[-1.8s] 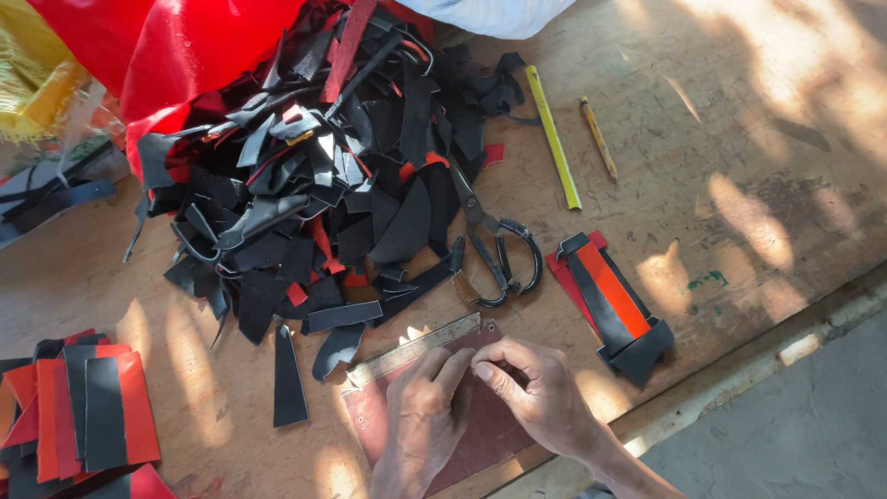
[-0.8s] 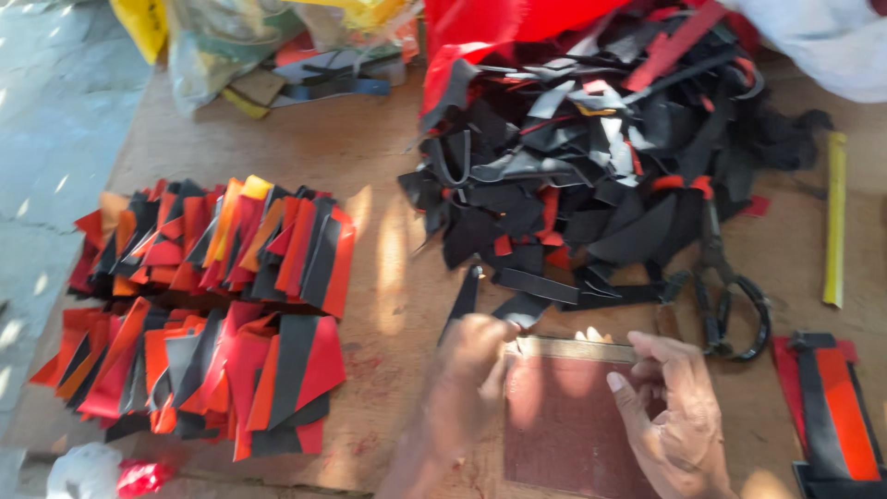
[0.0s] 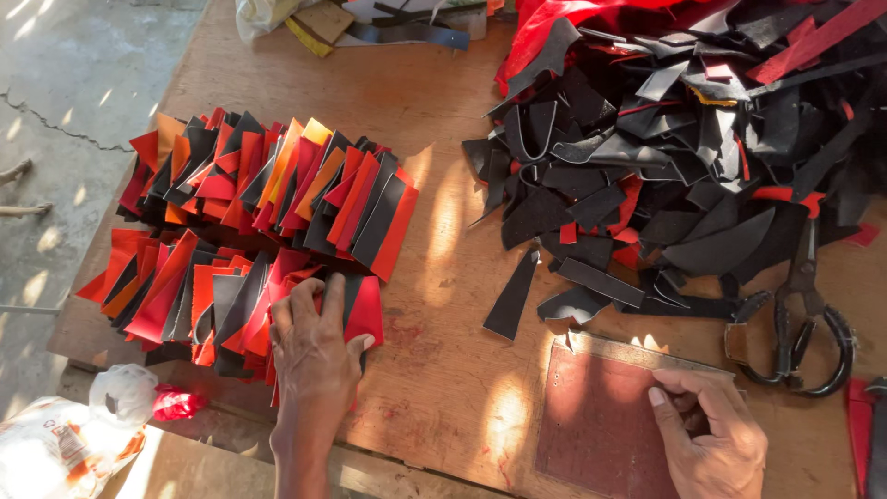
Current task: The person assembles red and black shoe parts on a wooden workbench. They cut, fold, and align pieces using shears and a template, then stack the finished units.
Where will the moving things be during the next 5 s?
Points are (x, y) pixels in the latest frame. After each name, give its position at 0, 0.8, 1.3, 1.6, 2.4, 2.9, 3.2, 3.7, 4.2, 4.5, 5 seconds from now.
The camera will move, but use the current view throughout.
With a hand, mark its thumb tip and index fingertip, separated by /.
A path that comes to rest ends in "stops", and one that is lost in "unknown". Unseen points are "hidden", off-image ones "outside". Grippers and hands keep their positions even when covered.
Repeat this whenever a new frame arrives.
black-handled shears: (800, 288) (800, 288) (808, 316) outside (728, 498) (707, 485) (702, 484) (700, 472) (705, 476) (703, 485) (714, 487)
red and black joined leather panel: (360, 312) (603, 402) (592, 408) (572, 427) (611, 396) (619, 401) (614, 395) (629, 390) (622, 388) (620, 394) (625, 426)
left hand: (369, 341)/(332, 278) (605, 393)/(604, 327) (598, 405)/(603, 367) (606, 422)/(605, 376) (682, 410)/(706, 350) (679, 409)/(676, 393) (685, 402)/(668, 389) (701, 407)/(696, 392) (695, 403)/(686, 387) (693, 409)/(686, 393) (702, 438)/(667, 419)
right hand: (656, 393)/(662, 375) (681, 411)/(689, 391) (780, 370)/(822, 356) (873, 419)/(882, 397) outside outside (722, 480)/outside (723, 475)/outside outside (713, 480)/outside outside

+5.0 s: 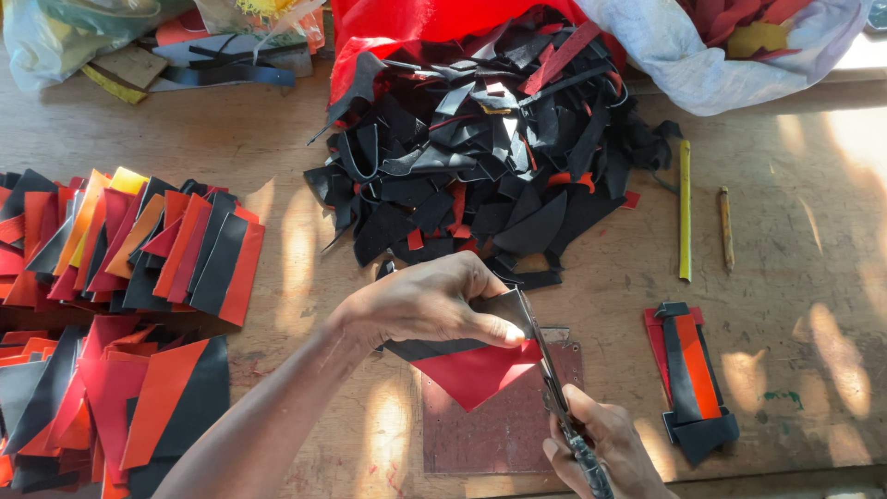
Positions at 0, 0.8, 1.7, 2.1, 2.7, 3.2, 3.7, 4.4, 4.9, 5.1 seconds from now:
black-handled shears: (554, 395) (622, 298) (589, 251) stops
red and black joined leather panel: (468, 360) (494, 387) (515, 357) (515, 364) (515, 364) (461, 330) (475, 319) (487, 335) (475, 367) (478, 361)
tapered black leather strip: (385, 270) (385, 270) (385, 270) (385, 270) (385, 270) (379, 279) (482, 371) (506, 392) (517, 325) (491, 282)
reddish-brown template board: (502, 408) (502, 408) (502, 408) (494, 393) (463, 374) stops
left hand: (517, 345)/(499, 344) (501, 375)/(497, 337) (434, 351)/(422, 323) (467, 464)/(447, 372) (363, 325)/(330, 303) (378, 308)/(355, 300) (464, 386)/(464, 376) (463, 335)/(461, 310) (452, 357)/(448, 322) (452, 364)/(451, 333)
right hand: (546, 442)/(563, 440) (612, 332)/(643, 326) (536, 372)/(532, 354) (553, 380)/(565, 338) (507, 363)/(501, 326) (462, 347)/(489, 290) (518, 415)/(507, 382) (550, 428)/(534, 404) (557, 366)/(549, 332) (519, 304)/(509, 272)

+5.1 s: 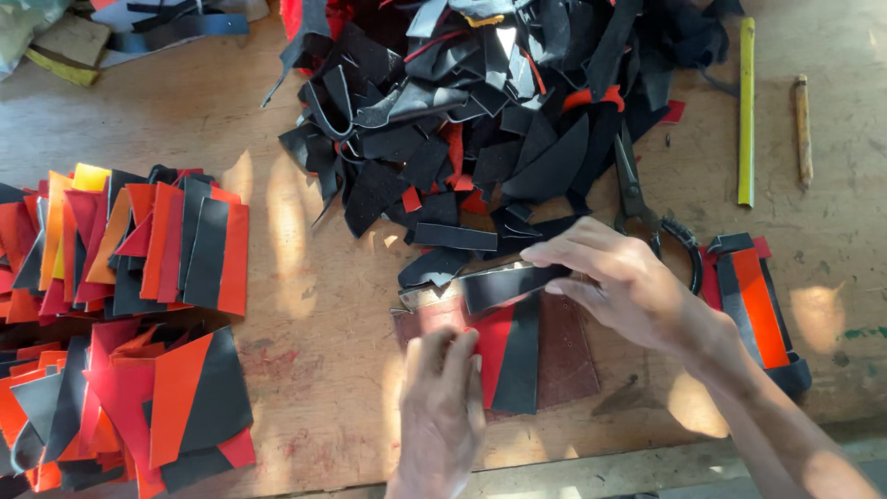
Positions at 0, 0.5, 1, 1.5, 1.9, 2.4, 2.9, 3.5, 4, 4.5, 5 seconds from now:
red and black joined leather panel: (506, 356) (497, 343) (487, 343) (507, 317) (494, 310) (492, 299) (498, 331) (494, 338) (491, 339) (488, 322) (495, 308)
tapered black leather strip: (509, 287) (491, 286) (555, 244) (525, 397) (514, 387) (501, 359) (505, 393) (503, 403) (503, 399) (500, 383) (507, 361)
left hand: (476, 362)/(472, 329) (500, 365)/(446, 330) (475, 360)/(478, 340) (520, 297)/(529, 263) (460, 320)/(472, 290) (477, 381)/(462, 339) (504, 425)/(468, 368) (484, 441)/(453, 394) (481, 434)/(447, 382) (478, 413)/(455, 368) (482, 390)/(465, 341)
right hand: (548, 291)/(533, 257) (526, 279)/(502, 246) (562, 277)/(558, 260) (555, 390)/(557, 357) (543, 396)/(536, 343) (550, 354)/(544, 297) (519, 324)/(499, 277) (517, 318)/(510, 292) (518, 320)/(511, 291) (515, 298)/(510, 275) (551, 173)/(541, 126)

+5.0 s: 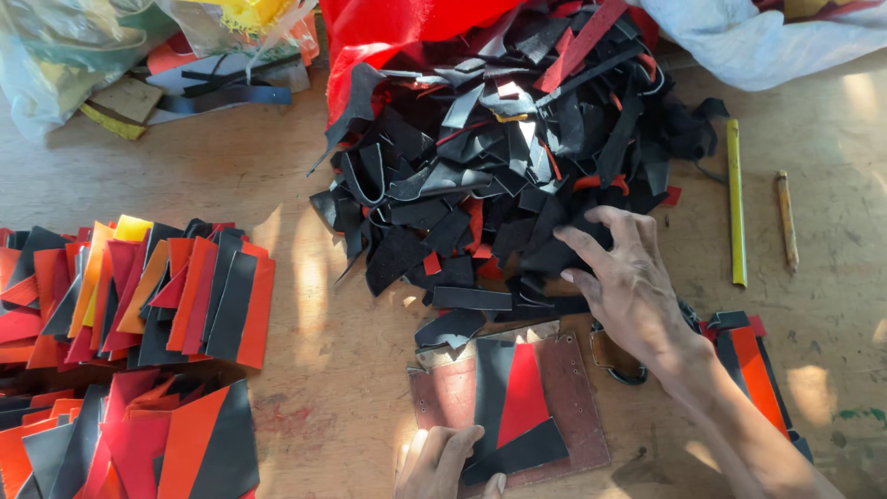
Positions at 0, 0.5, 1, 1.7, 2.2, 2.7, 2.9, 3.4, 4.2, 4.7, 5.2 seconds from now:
red and black joined leather panel: (510, 392) (508, 394) (504, 390) (499, 401) (509, 390) (474, 349) (490, 361) (500, 372) (505, 370) (506, 369) (443, 392)
tapered black leather strip: (524, 452) (519, 453) (509, 451) (517, 476) (517, 476) (517, 476) (517, 476) (517, 476) (517, 476) (517, 476) (549, 467)
rounded black leather scrap: (395, 258) (395, 258) (395, 258) (379, 239) (551, 373) (569, 413) (543, 425) (540, 422) (549, 418) (552, 417) (490, 453)
large curved black leather scrap: (568, 249) (554, 280) (546, 288) stops
left hand: (496, 479)/(479, 424) (496, 482)/(477, 431) (494, 476)/(474, 429) (377, 288)/(371, 258) (514, 397)/(470, 365) (486, 374)/(486, 343) (515, 395)/(502, 355) (529, 423)/(510, 369) (537, 424)/(522, 370) (541, 424)/(529, 368) (474, 453)/(461, 407)
right hand: (572, 272)/(564, 232) (559, 280)/(546, 257) (531, 251)/(520, 233) (551, 378)/(546, 344) (558, 395)/(550, 369) (589, 421)/(585, 402) (566, 435)/(566, 421) (559, 429)/(558, 409) (572, 372)/(561, 384) (576, 371)/(566, 379) (543, 497)/(531, 422)

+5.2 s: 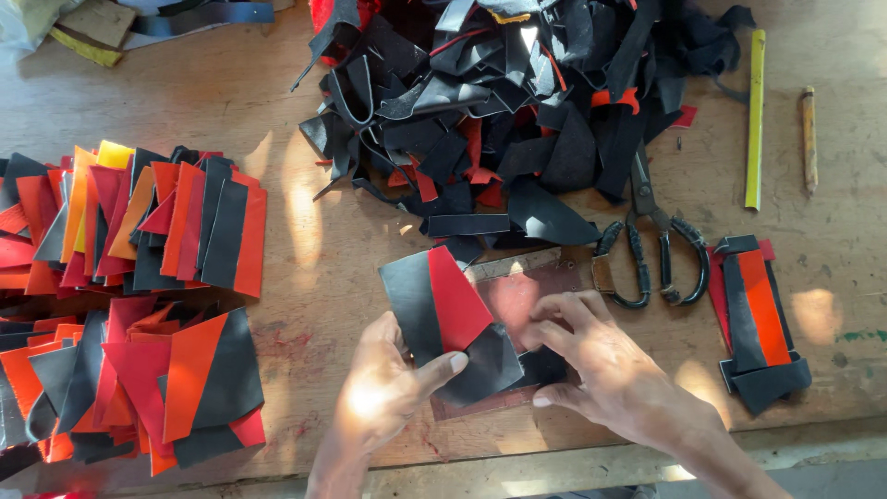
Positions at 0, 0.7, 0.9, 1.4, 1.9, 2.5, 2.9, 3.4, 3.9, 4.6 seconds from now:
red and black joined leather panel: (435, 302) (504, 325) (508, 320) (499, 310) (497, 310) (493, 318) (498, 309) (493, 299) stops
tapered black leather strip: (541, 367) hidden hidden hidden (569, 267) stops
rounded black leather scrap: (485, 369) (539, 385) (539, 381) (540, 381) (550, 382) (527, 357) (547, 373) (546, 375) (551, 373) (546, 341)
left hand: (465, 357)/(454, 317) (524, 388)/(500, 314) (519, 378)/(468, 281) (521, 394)/(515, 339) (551, 419)/(542, 345) (543, 428)/(544, 376) (561, 434)/(546, 374) (532, 359)/(531, 349) (546, 357)/(541, 323) (539, 324)/(533, 314)
right hand: (534, 399)/(525, 329) (552, 372)/(561, 321) (552, 359)/(559, 332) (556, 356)/(553, 320) (559, 325)/(553, 301) (525, 311)/(524, 270) (540, 293)/(546, 256) (545, 398)/(551, 333) (553, 369)/(544, 349) (554, 335)/(563, 324)

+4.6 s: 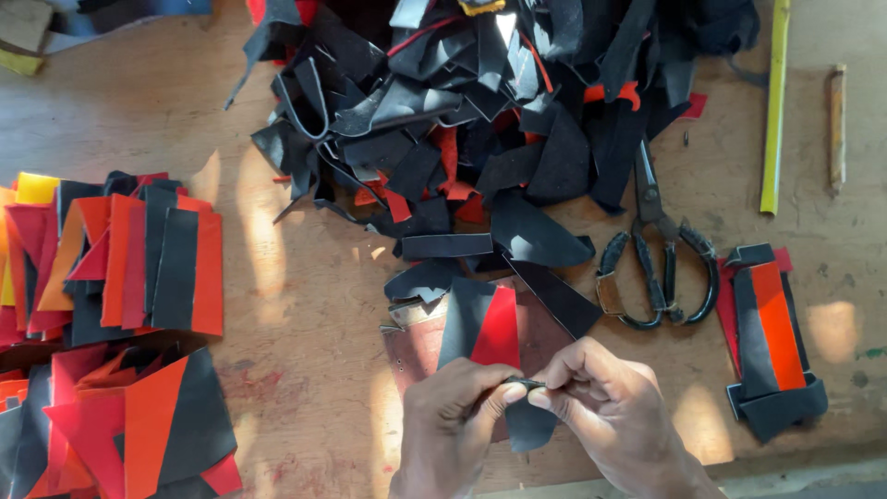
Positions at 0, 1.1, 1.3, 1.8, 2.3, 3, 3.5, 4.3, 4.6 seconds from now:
red and black joined leather panel: (481, 324) (492, 340) (498, 343) (505, 356) (504, 356) (497, 354) stops
rounded black leather scrap: (529, 409) (528, 448) (523, 454) (514, 449) (511, 459) (508, 463) (507, 453) (512, 442) (515, 444)
left hand: (520, 393)/(514, 378) (478, 408)/(463, 380) (477, 414)/(473, 393) (474, 424)/(475, 402) (475, 427)/(474, 403) (473, 439)/(468, 406) (471, 426)/(461, 399) (470, 465)/(464, 405) (471, 474)/(464, 416)
right hand: (539, 398)/(548, 386) (562, 493)/(572, 441) (561, 487)/(560, 450) (542, 486)/(549, 446) (548, 490)/(553, 444) outside/(526, 438) (545, 488)/(515, 438) (541, 473)/(532, 406) (544, 475)/(542, 399)

